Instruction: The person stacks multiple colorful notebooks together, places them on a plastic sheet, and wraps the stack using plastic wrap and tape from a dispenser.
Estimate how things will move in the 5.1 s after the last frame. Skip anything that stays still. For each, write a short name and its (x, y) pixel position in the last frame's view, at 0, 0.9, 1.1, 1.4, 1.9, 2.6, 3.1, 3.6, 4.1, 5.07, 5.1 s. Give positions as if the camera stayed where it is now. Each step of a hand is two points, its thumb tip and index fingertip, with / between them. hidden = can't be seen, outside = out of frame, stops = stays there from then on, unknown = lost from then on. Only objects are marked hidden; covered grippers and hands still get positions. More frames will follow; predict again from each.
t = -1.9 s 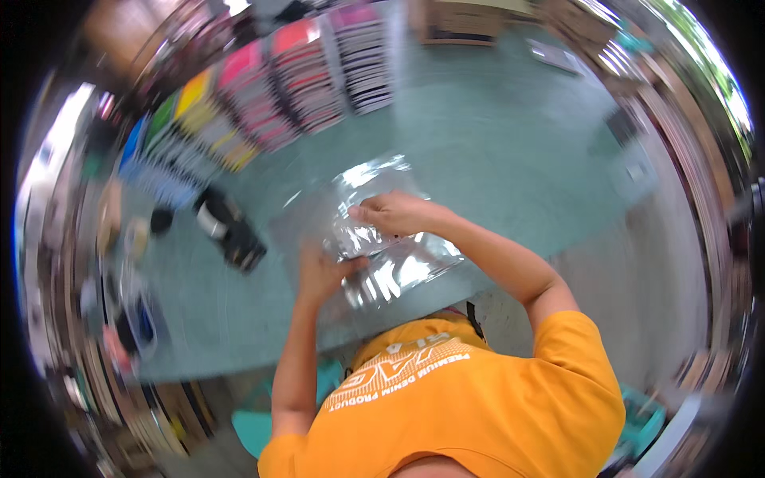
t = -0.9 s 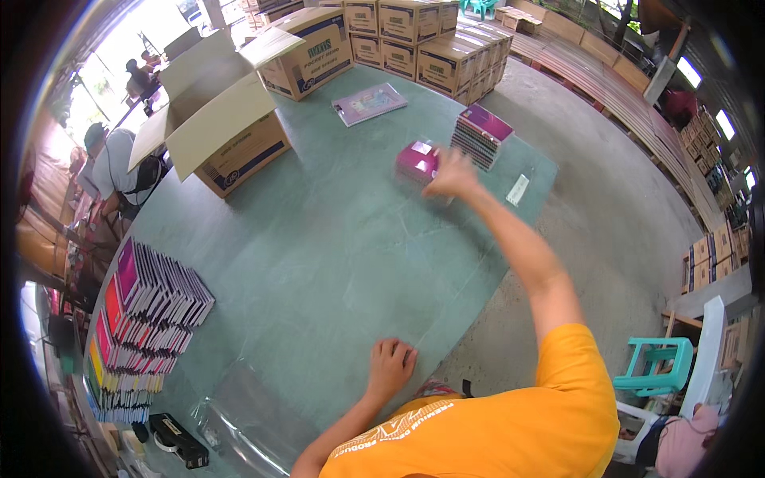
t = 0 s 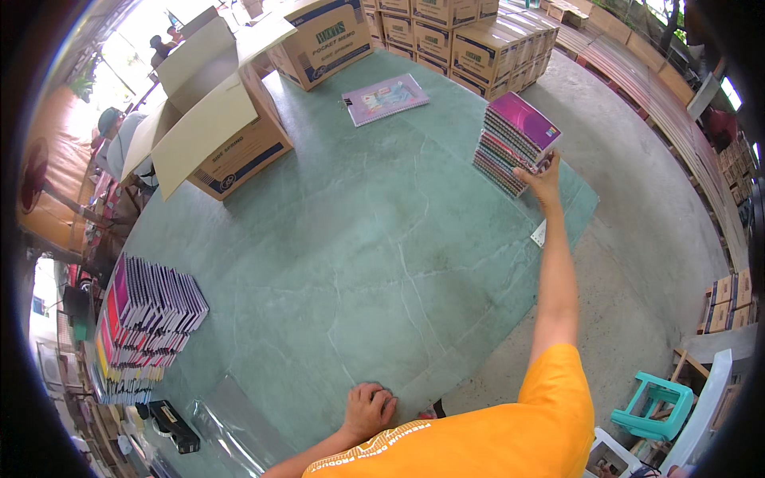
wrapped notebook pack with purple cover: (521, 127) (506, 172) stops
bunch of notebooks with blue cover: (99, 381) (99, 381) (102, 374) (105, 365) (123, 387) (165, 397) (168, 418) (217, 410) (227, 399) (168, 389) (168, 387)
green spiral notebook: (104, 364) (104, 364) (104, 364) (104, 364) (104, 364) (107, 377) (190, 425) (221, 394) (236, 389) hidden hidden
yellow spiral notebook: (102, 362) (102, 362) (102, 362) (102, 362) (102, 362) (150, 379) (151, 401) (212, 359) (159, 365) (174, 386) (174, 384)
pink spiral notebook: (109, 344) (109, 344) (109, 344) (109, 344) (109, 344) (109, 344) (109, 344) (109, 344) (109, 344) (166, 393) (166, 390)
left hand: (391, 403)/(387, 398) (125, 379)/(117, 372) (115, 378)/(102, 367) (107, 368)/(99, 364) (117, 376)/(117, 362) (103, 382)/(98, 378) (160, 403)/(161, 399) (213, 350)/(205, 338) (182, 378)/(176, 370) (125, 337)/(117, 331) (126, 338)/(118, 332)
right hand: (513, 171)/(546, 145) (424, 327)/(442, 304) (299, 368)/(306, 346) (157, 409)/(157, 397) (124, 379)/(128, 368) (161, 379)/(166, 371) (184, 422)/(186, 405) (225, 399)/(229, 384) (246, 363)/(232, 376) (171, 372)/(178, 366) (170, 369)/(177, 365)

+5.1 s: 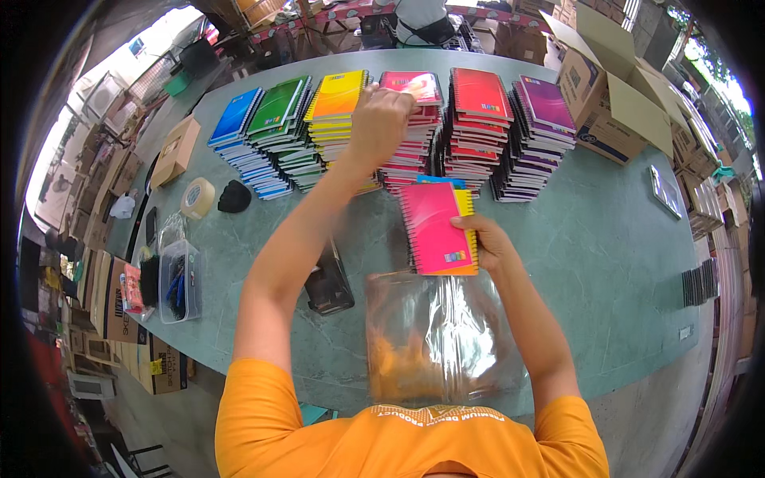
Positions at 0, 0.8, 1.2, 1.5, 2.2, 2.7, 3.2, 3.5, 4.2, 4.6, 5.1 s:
bunch of notebooks with blue cover: (441, 227) (466, 243) (500, 260) (515, 282) (529, 281) (514, 280) (517, 276) (535, 288) (534, 308) (464, 342) (449, 340)
yellow spiral notebook: (466, 232) (483, 238) (505, 262) (522, 240) (538, 241) (518, 242) (520, 237) (524, 272) (505, 321) hidden hidden
pink spiral notebook: (435, 227) (445, 252) (472, 261) (494, 274) (510, 267) (491, 268) (494, 265) (515, 279) (501, 313) hidden hidden
red spiral notebook: (480, 93) (480, 93) (511, 93) (527, 293) (539, 292) (524, 291) (527, 289) (544, 301) (528, 355) hidden hidden
red spiral notebook: hidden hidden (505, 102) (505, 102) (528, 105) (478, 88) (479, 95) stops
purple spiral notebook: (546, 104) (546, 104) (546, 104) (546, 104) (546, 104) (546, 104) (562, 112) (578, 279) (547, 306) hidden hidden
left hand: (417, 118)/(409, 100) (448, 200)/(467, 199) (482, 95)/(490, 82) (530, 201)/(553, 210) (490, 82)/(499, 72) (467, 103)/(469, 90) (554, 139)/(554, 118) (559, 216)/(577, 222) (513, 272)/(545, 279) (448, 375)/(448, 318) (453, 369)/(425, 325)
right hand: (458, 210)/(442, 210) (511, 202)/(460, 217) (541, 234)/(503, 240) (547, 264)/(515, 261) (554, 268)/(535, 259) (535, 266)/(514, 257) (539, 261)/(521, 255) (566, 267)/(539, 260) (571, 277)/(532, 274) (493, 317)/(492, 272) (430, 376)/(462, 315)

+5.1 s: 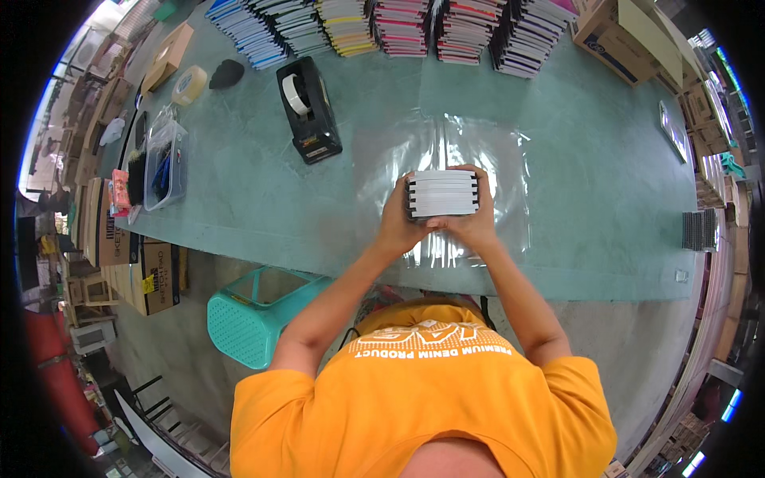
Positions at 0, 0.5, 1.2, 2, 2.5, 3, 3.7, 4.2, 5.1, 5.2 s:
bunch of notebooks with blue cover: (443, 195) (459, 209) (445, 182) (434, 185) (434, 185) (434, 185) (442, 198) (442, 195) (438, 190) (437, 190)
left hand: (448, 229)/(418, 178) (447, 228)/(433, 188) (452, 221)/(435, 211) (497, 249)/(486, 242) (487, 245)/(487, 239) (413, 156)/(391, 139) (471, 143)/(465, 126) (450, 149)/(452, 146) (416, 198)/(406, 203) (443, 201)/(433, 204)
right hand: (423, 229)/(458, 166) (446, 233)/(466, 184) (453, 190)/(468, 207) (497, 228)/(496, 210) (507, 203)/(491, 227) (483, 200)/(490, 207) (434, 215)/(443, 206) (444, 220)/(446, 195) (441, 219)/(443, 168) (434, 217)/(437, 168)

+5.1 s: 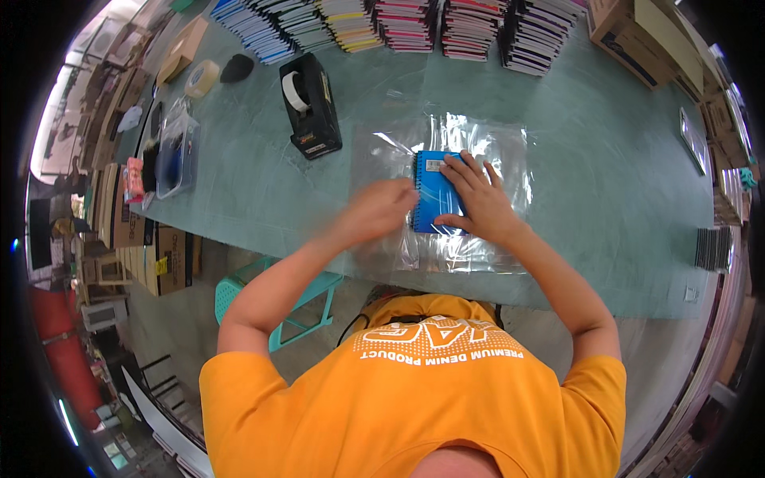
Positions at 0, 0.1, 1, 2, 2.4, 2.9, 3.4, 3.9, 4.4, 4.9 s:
bunch of notebooks with blue cover: (440, 191) (440, 190) (439, 187) (446, 188) (442, 190) (445, 172) (438, 191) stops
clear plastic sheet: (438, 194) (440, 193) (441, 189) (444, 188) (442, 190) (445, 172) (436, 191) (438, 191) (438, 185) (438, 184)
left hand: (414, 199)/(404, 203) (443, 203)/(433, 205) (446, 213)/(436, 210) (328, 155)/(317, 161) (460, 181)/(442, 169) (422, 207)/(407, 142) (411, 216)/(422, 181) (410, 220)/(429, 199) (422, 199)/(423, 165) (411, 178)/(424, 167)
right hand: (441, 221)/(445, 168) (434, 219)/(439, 169) (468, 211)/(439, 178) (455, 201)/(454, 153) (448, 208)/(451, 147) (450, 215)/(476, 160) (466, 226)/(481, 201) (449, 228)/(446, 205) (442, 202)/(464, 160) (458, 219)/(447, 197)

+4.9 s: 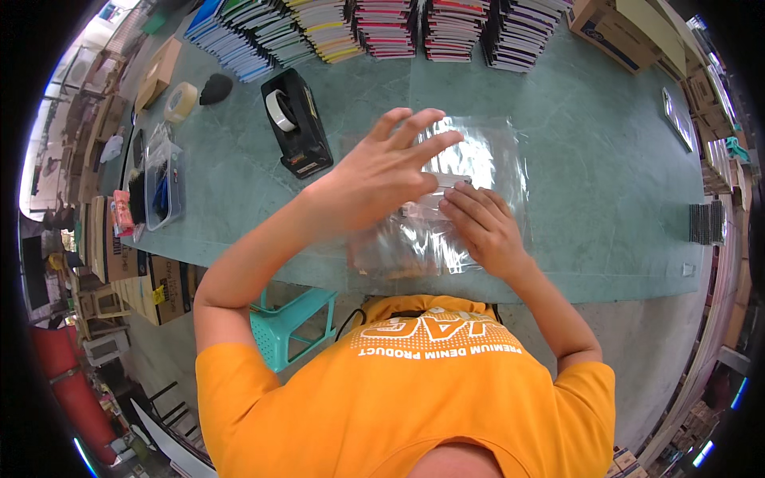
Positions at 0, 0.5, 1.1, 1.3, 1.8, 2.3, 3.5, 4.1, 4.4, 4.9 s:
bunch of notebooks with blue cover: (435, 196) (433, 197) (430, 198) (434, 193) (433, 194) (430, 194) (426, 202) (430, 193) (435, 188) (417, 180)
clear plastic sheet: (435, 196) (433, 197) (430, 198) (434, 193) (433, 194) (430, 194) (426, 202) (430, 193) (435, 188) (417, 180)
left hand: (409, 193)/(421, 182) (452, 293)/(477, 276) (421, 159)/(420, 139) (392, 175)/(392, 146) (422, 207)/(416, 169) (423, 212)/(421, 190) (292, 180)/(291, 187) (423, 210)/(415, 223) (432, 233)/(423, 237) (438, 244)/(436, 208)
right hand: (457, 227)/(445, 207) (459, 233)/(440, 209) (442, 226)/(433, 209) (445, 225)/(438, 209) (440, 221)/(442, 209) (448, 200)/(440, 184) (437, 215)/(424, 184) (433, 224)/(422, 180) (431, 182)/(417, 146) (455, 200)/(450, 120)

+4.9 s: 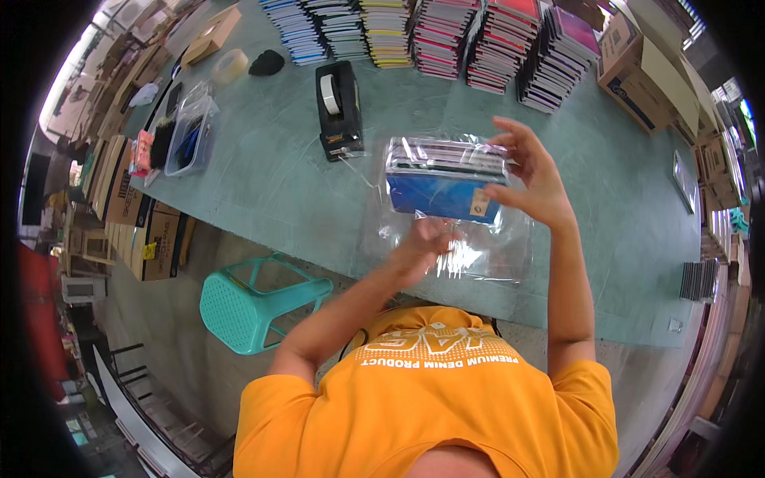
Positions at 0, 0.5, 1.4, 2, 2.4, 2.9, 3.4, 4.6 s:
bunch of notebooks with blue cover: (445, 179) (447, 190) (457, 192) (454, 193) (452, 199) (454, 194) (449, 190) (454, 194)
clear plastic sheet: (445, 179) (448, 184) (457, 192) (454, 193) (452, 199) (454, 194) stops
left hand: (450, 243)/(452, 215) (442, 165)/(444, 166) (451, 207)/(454, 183) (443, 190)/(457, 182) (440, 182)/(452, 175) (424, 208)/(463, 201) (444, 210)/(446, 188) (443, 196)/(442, 185)
right hand: (477, 198)/(485, 131) (463, 161)/(452, 170) (499, 191)/(510, 191) (472, 225)/(463, 201) (464, 229)/(454, 208) (463, 227)/(456, 204) (457, 221)/(457, 199) (469, 197)/(467, 189)

